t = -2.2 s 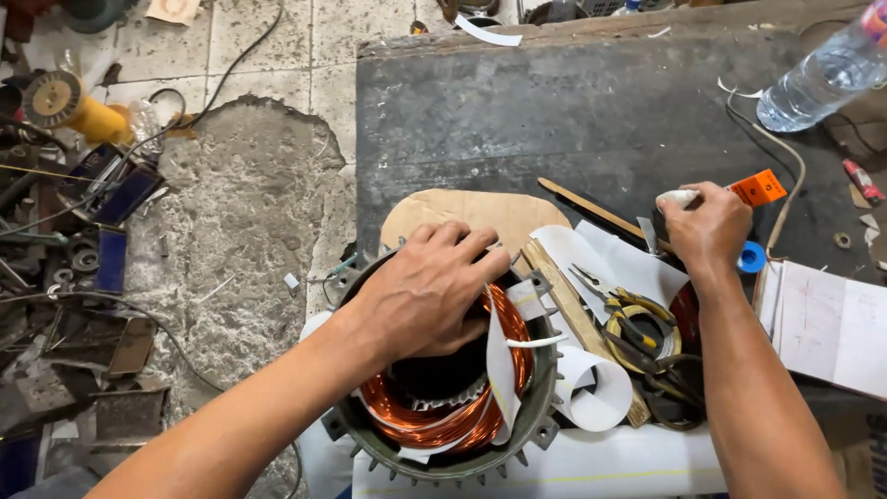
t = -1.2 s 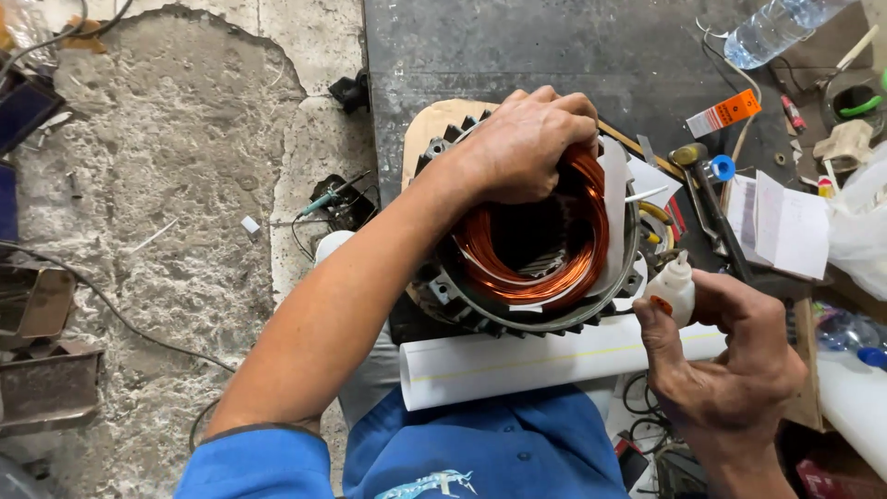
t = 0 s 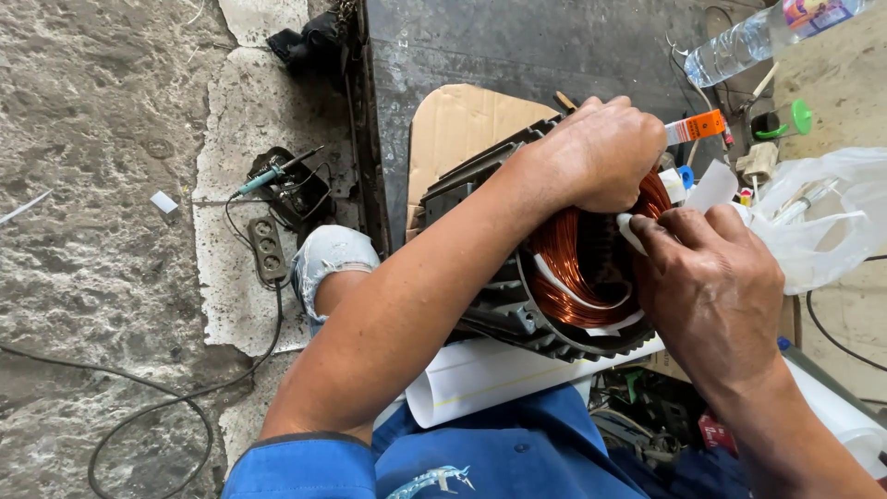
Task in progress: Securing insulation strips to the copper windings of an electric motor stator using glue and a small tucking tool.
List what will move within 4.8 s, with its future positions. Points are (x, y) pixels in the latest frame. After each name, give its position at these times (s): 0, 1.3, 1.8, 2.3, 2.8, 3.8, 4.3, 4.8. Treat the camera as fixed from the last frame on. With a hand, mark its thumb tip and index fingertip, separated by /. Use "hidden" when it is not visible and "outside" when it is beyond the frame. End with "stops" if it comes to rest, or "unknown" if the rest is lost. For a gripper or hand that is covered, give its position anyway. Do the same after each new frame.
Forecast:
motor stator with copper windings: (554, 247) (586, 254) (591, 262) (607, 254) stops
used white glue bottle with stained tip: (633, 231) (777, 233) (735, 162) (869, 101) (670, 109) (657, 96) stops
orange and white glue box: (694, 128) (694, 128) (694, 128) (694, 128) (694, 128) (577, 195) (532, 221) (558, 234)
left hand: (623, 169)/(629, 175) (619, 180)/(638, 174) (605, 198)/(644, 184) (620, 189)/(656, 183) (617, 185)/(652, 182) (839, 232)/outside (785, 284)/(843, 262) (839, 303)/(853, 276)
right hand: (638, 230)/(633, 218) (723, 237)/(734, 226) (680, 168)/(682, 157) (800, 112)/(774, 102) (639, 120)/(651, 103) outside (799, 287)/(806, 244) (794, 303)/(801, 255)

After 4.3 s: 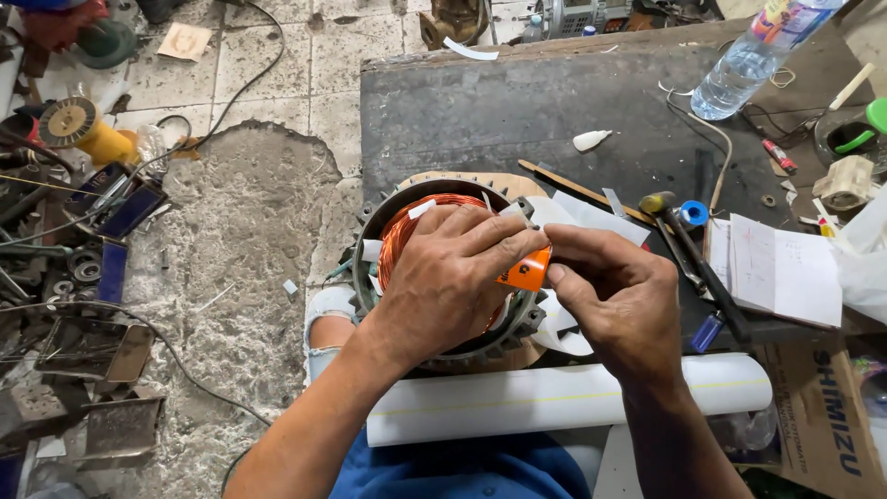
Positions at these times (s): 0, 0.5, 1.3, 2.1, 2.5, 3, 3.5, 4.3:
orange and white glue box: (524, 270) (552, 282) (548, 284) (517, 300) (517, 295) hidden hidden (576, 239)
left hand: (506, 264)/(544, 238) (527, 271)/(539, 247) (527, 296)/(539, 249) (521, 288)/(539, 262) (512, 272)/(541, 250) (590, 216)/(574, 224) (622, 197)/(614, 209) (559, 235)/(593, 217)
right hand: (548, 270)/(548, 232) (564, 288)/(548, 242) (561, 322)/(547, 305) (569, 302)/(566, 275) (587, 311)/(558, 284) (591, 244)/(582, 234) (603, 237)/(595, 225) (584, 246)/(577, 240)

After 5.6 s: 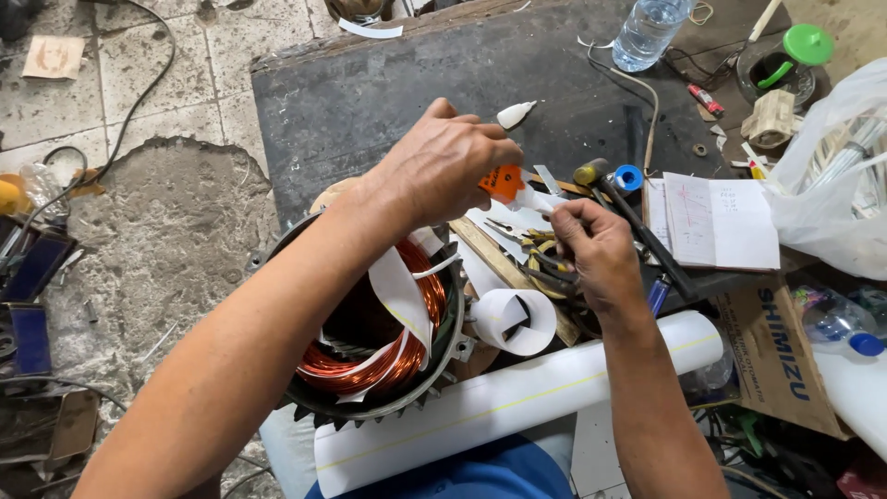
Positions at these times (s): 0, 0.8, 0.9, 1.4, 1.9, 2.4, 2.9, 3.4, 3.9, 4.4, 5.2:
orange and white glue box: (502, 182) (515, 214) (515, 214) (515, 214) (552, 131) (592, 114) (531, 129) stops
new white glue bottle with clean nozzle: (534, 201) (568, 166) (550, 153) (438, 119) (414, 117) (420, 115) (424, 121) (422, 118) (431, 122) (428, 124) (422, 152)
white pointed glue cap: hidden (612, 164) (602, 145) (462, 83) (428, 83) (431, 83) (440, 95) (437, 93) (451, 97) (452, 92) (522, 81)
thin translucent applicator tube: hidden (591, 153) (590, 132) hidden hidden hidden hidden hidden hidden hidden hidden
left hand: (483, 210)/(509, 172) (578, 191)/(575, 175) (563, 179)/(552, 159) (460, 124)/(470, 114) (437, 117)/(442, 106) (433, 107)/(444, 113) (442, 118)/(451, 122) (441, 119)/(455, 108) (451, 125)/(461, 117) (447, 127)/(446, 125) (437, 119)/(471, 119)
right hand: (555, 208)/(547, 218) (626, 160)/(625, 148) (632, 140)/(629, 134) (536, 196)/(550, 178) (544, 150)/(551, 130) (576, 125)/(590, 116) (554, 164)/(552, 167) (554, 194)/(552, 193) (526, 128)/(505, 117) (432, 82)/(442, 106) (516, 67)/(511, 81)

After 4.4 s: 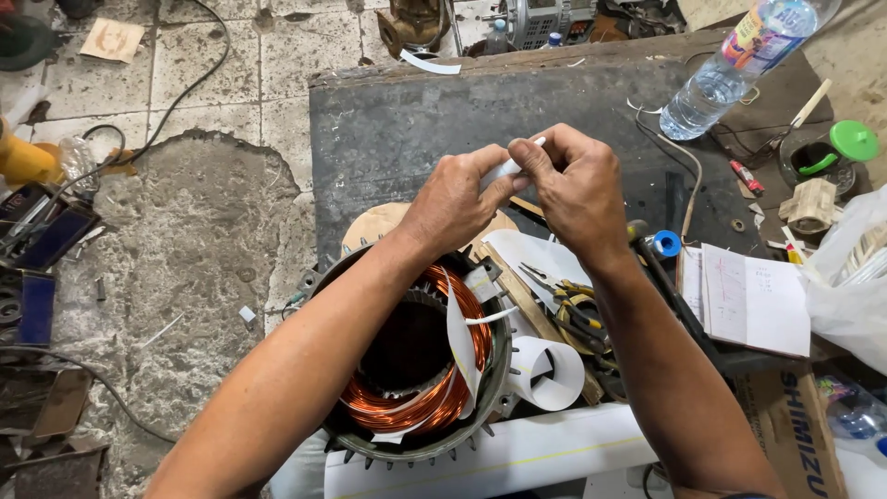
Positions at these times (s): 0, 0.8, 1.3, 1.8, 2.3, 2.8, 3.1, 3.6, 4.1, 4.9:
new white glue bottle with clean nozzle: (502, 172) (499, 201) (502, 200) (501, 191) (505, 194) (512, 266) (478, 343) (461, 391) (459, 415) (439, 285)
white pointed glue cap: (534, 147) (593, 142) hidden hidden hidden hidden hidden hidden hidden hidden
small metal blade: hidden hidden hidden (569, 172) (571, 189) (594, 263) (567, 318) (538, 362) (524, 327) (501, 265)
left hand: (519, 177)/(516, 174) (523, 175)/(551, 177) (527, 184)/(549, 159) (534, 195)/(553, 177) (543, 200)/(561, 183) (550, 289)/(575, 264) (525, 355)/(554, 319) (507, 402)/(530, 366) (504, 418)/(524, 387) (473, 290)/(500, 263)
right hand: (517, 136)/(519, 158) (590, 129)/(581, 140) (559, 235)/(552, 236) (576, 184)/(577, 164) (573, 191)/(574, 177) (588, 265)/(594, 249) (562, 320)/(564, 305) (543, 358)/(539, 355) (521, 381)/(511, 394) (499, 249)/(499, 259)

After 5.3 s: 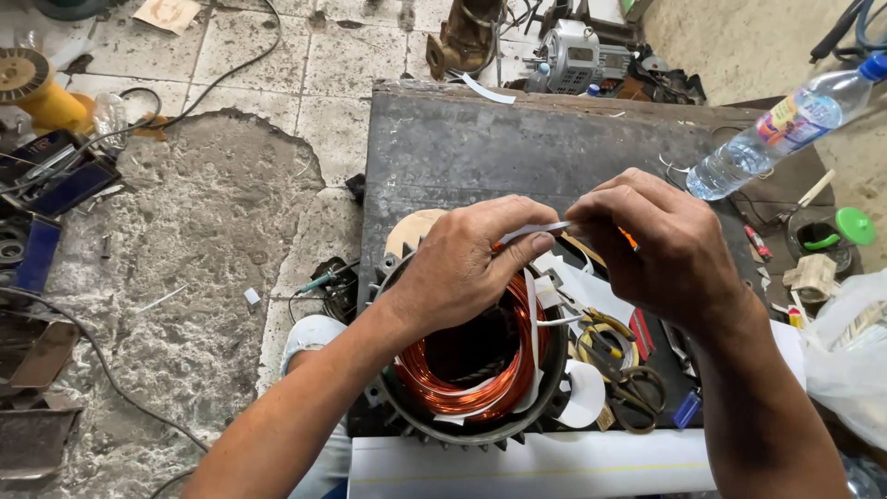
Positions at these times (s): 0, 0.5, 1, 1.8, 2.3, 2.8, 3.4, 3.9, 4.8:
new white glue bottle with clean nozzle: (521, 234) (504, 289) (484, 349) (350, 184) (362, 201) (343, 178) (453, 157) (594, 187) (580, 197)
left hand: (552, 238)/(557, 231) (520, 304)/(539, 284) (490, 339)/(528, 318) (360, 192)/(358, 173) (364, 208)/(365, 193) (357, 182)/(347, 162) (455, 144)/(457, 132) (608, 188)/(603, 177) (596, 204)/(604, 193)
right hand: (576, 215)/(580, 217) (538, 295)/(567, 307) (545, 326)/(577, 343) (650, 328)/(660, 314) (627, 322)/(640, 316) (636, 310)/(645, 303) (688, 277)/(692, 272) (655, 260)/(652, 259) (713, 264)/(706, 260)

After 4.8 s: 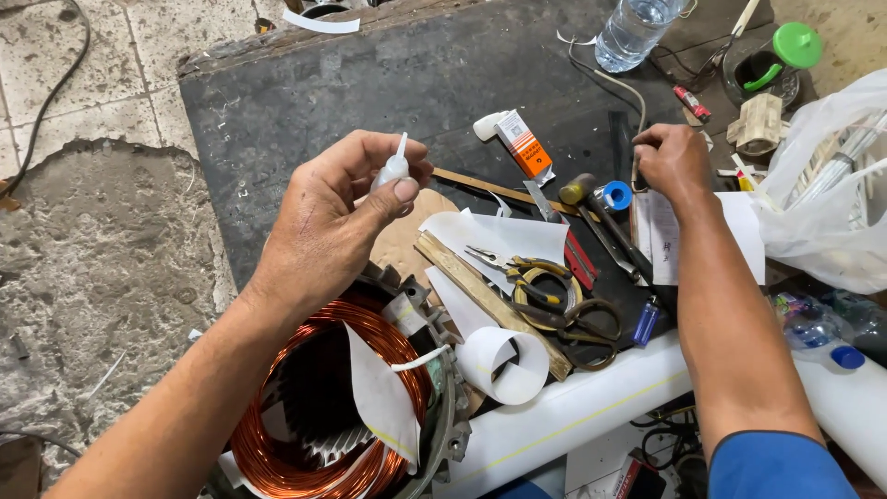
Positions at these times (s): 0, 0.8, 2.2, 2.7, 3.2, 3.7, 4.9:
orange and white glue box: (524, 146) (524, 141) (569, 153) (569, 153) (569, 153) (569, 153) hidden
new white glue bottle with clean nozzle: (391, 177) (395, 182) (396, 183) (398, 183) (400, 185) (405, 194) (417, 209)
left hand: (415, 181)/(424, 158) (420, 188)/(424, 170) (421, 187)/(428, 172) (421, 188)/(430, 178) (425, 192)/(433, 178) (429, 200)/(440, 189) (446, 212)/(466, 192)
right hand: (642, 150)/(634, 145) (521, 162)/(546, 131) (525, 189)/(512, 192) (516, 219)/(509, 217) (575, 215)/(563, 211) (554, 204)/(554, 219) (468, 134)/(467, 142)

